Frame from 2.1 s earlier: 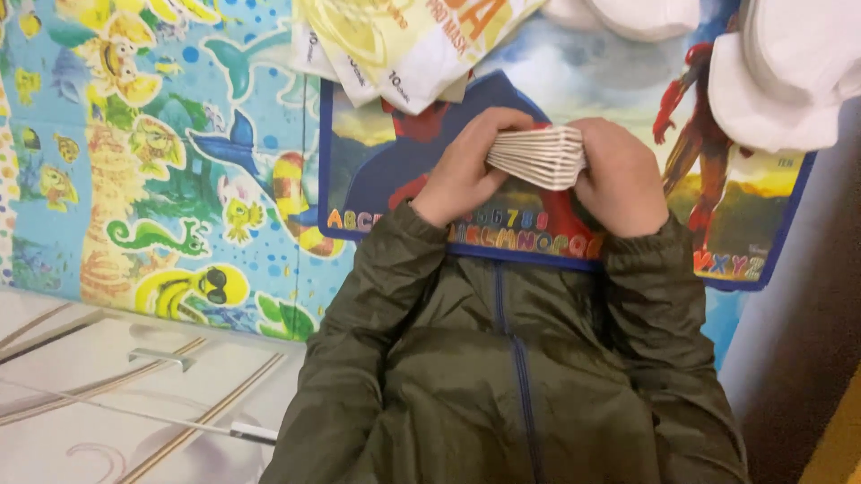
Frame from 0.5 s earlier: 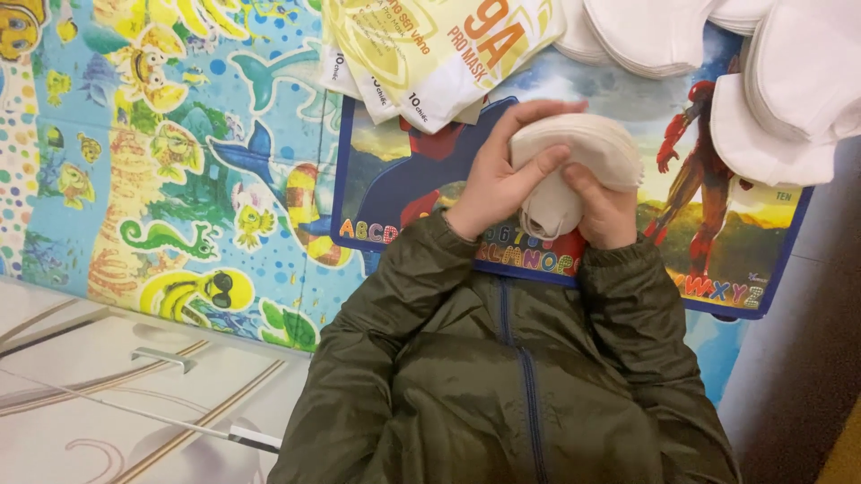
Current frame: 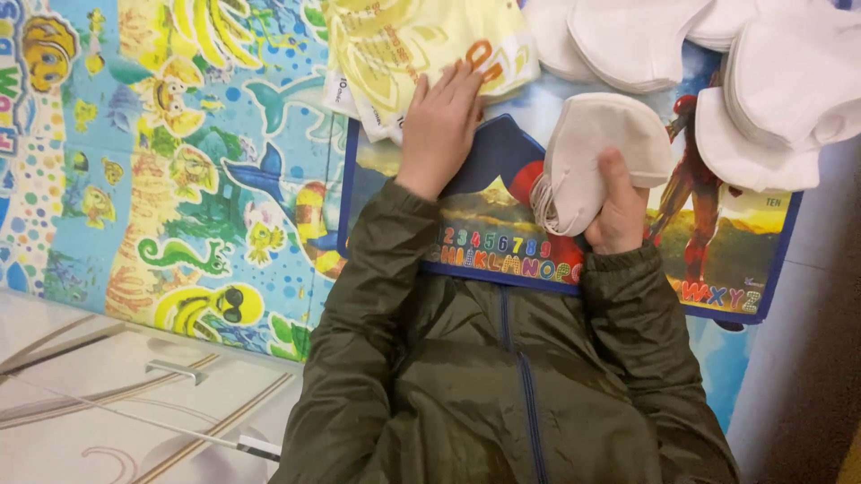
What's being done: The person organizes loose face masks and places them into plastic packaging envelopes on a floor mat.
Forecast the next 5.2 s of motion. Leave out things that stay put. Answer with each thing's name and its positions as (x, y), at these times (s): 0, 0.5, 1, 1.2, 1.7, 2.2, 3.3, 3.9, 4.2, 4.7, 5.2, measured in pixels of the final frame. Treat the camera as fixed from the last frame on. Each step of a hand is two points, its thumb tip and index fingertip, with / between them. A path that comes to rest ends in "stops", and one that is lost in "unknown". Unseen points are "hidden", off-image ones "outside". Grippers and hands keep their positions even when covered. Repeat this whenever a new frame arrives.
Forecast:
stack of white face masks: (601, 155) (609, 178) (618, 161) (606, 165) (565, 202) (565, 199) (579, 196) (554, 225) (544, 223) (544, 220) (525, 222)
yellow plastic mask envelope: (430, 47) (465, 152) (455, 172) (460, 176) (459, 172) (472, 151) (500, 137) (537, 111) (538, 102) (529, 99) (521, 110)
left hand: (481, 99)/(481, 74) (460, 102)/(455, 106) (514, 213)/(492, 190) (502, 211)/(491, 194) (492, 201)/(490, 211) (513, 187)/(513, 196) (533, 187)/(531, 194) (550, 199)/(545, 202) (548, 201)/(544, 199) (553, 184)/(557, 186) (484, 155)/(481, 136)
right hand: (611, 151)/(635, 126) (632, 175)/(583, 144) (631, 148)/(627, 126) (615, 146)/(623, 124) (555, 189)/(577, 173) (557, 192)/(579, 165) (564, 194)/(571, 160) (535, 200)/(544, 167) (542, 183)/(551, 151) (550, 168)/(534, 195) (521, 181)/(515, 191)

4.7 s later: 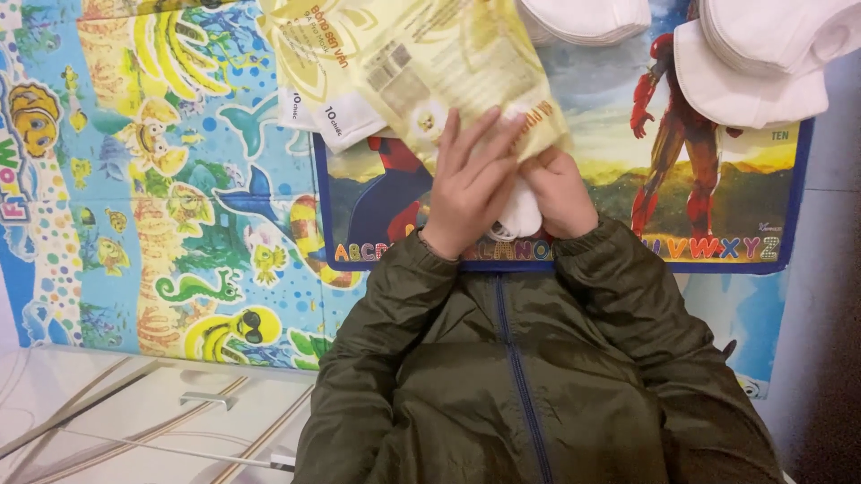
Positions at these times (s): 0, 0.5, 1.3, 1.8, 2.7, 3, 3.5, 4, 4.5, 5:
stack of white face masks: (519, 202) (500, 207) (474, 196) hidden hidden hidden hidden hidden hidden hidden
yellow plastic mask envelope: (464, 81) (464, 93) (460, 92) (509, 79) (466, 111) (494, 121) (518, 171) (514, 175) (516, 175) (508, 172)
left hand: (522, 162)/(526, 164) (443, 145)/(442, 124) (412, 163)/(464, 143) (485, 178)/(485, 175) (484, 188)/(488, 205) (542, 187)/(554, 211) (545, 222)/(513, 152) (503, 142)/(478, 118) (483, 135)/(478, 127) (465, 132)/(462, 133)
right hand: (516, 145)/(505, 176) (488, 164)/(484, 176) (467, 170)/(469, 161) (476, 166)/(476, 154) (542, 135)/(533, 120) (548, 161)/(522, 146) (577, 134)/(571, 128) (517, 155)/(522, 131) (533, 128)/(537, 119) (565, 108)/(571, 113)

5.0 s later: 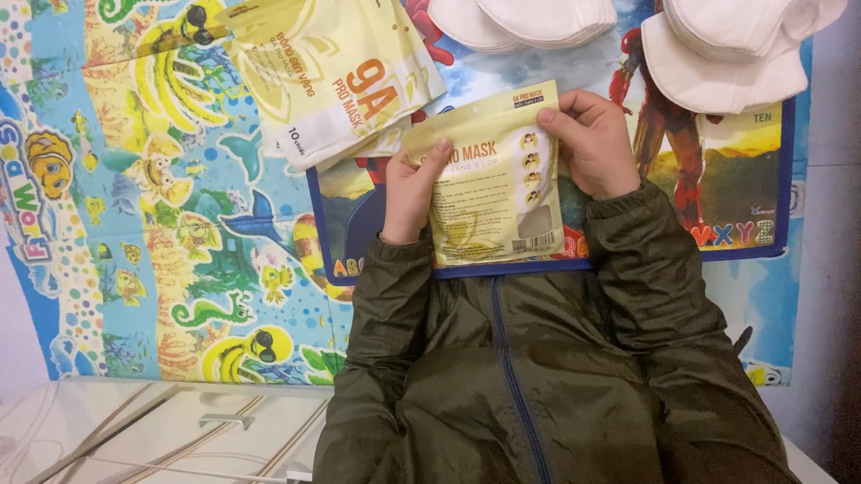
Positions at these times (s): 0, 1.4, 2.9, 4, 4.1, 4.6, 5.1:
yellow plastic mask envelope: (488, 177) (498, 199) (505, 199) (513, 202) (514, 202) (519, 202) (512, 197)
left hand: (442, 142)/(441, 143) (471, 157)/(464, 154) (456, 150)/(457, 151) (457, 149)/(461, 150) (458, 151)/(463, 155) (448, 145)/(458, 162) (439, 149)/(446, 158)
right hand: (536, 111)/(544, 114) (516, 143)/(525, 140) (480, 141)/(494, 142) (473, 141)/(480, 146) (468, 143)/(476, 147) (468, 156)/(486, 152) (554, 130)/(563, 132)

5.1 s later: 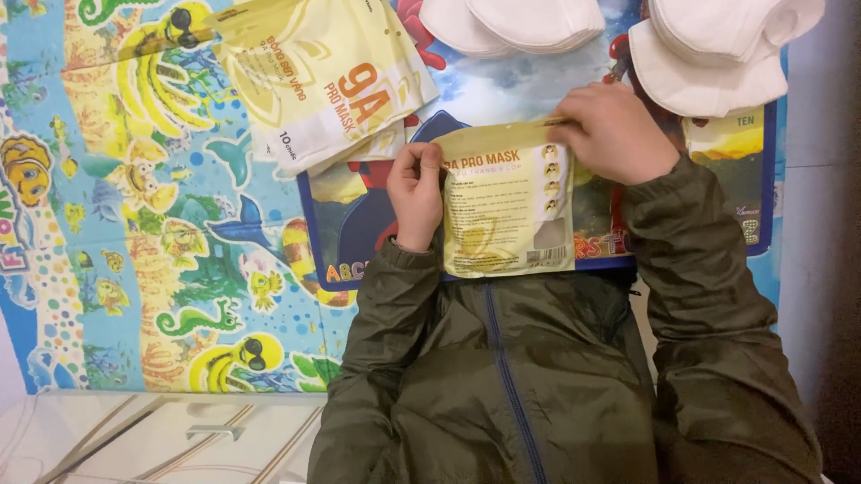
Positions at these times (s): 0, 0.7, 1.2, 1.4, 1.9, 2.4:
left hand: (433, 152)/(439, 161) (439, 151)/(444, 172) (432, 152)/(437, 171) (435, 152)/(438, 173) (496, 190)/(495, 157) (484, 195)/(461, 153)
right hand: (545, 133)/(555, 135) (452, 150)/(473, 162) (504, 145)/(545, 155) (551, 132)/(573, 142) (511, 179)/(492, 145) (545, 153)/(529, 129)

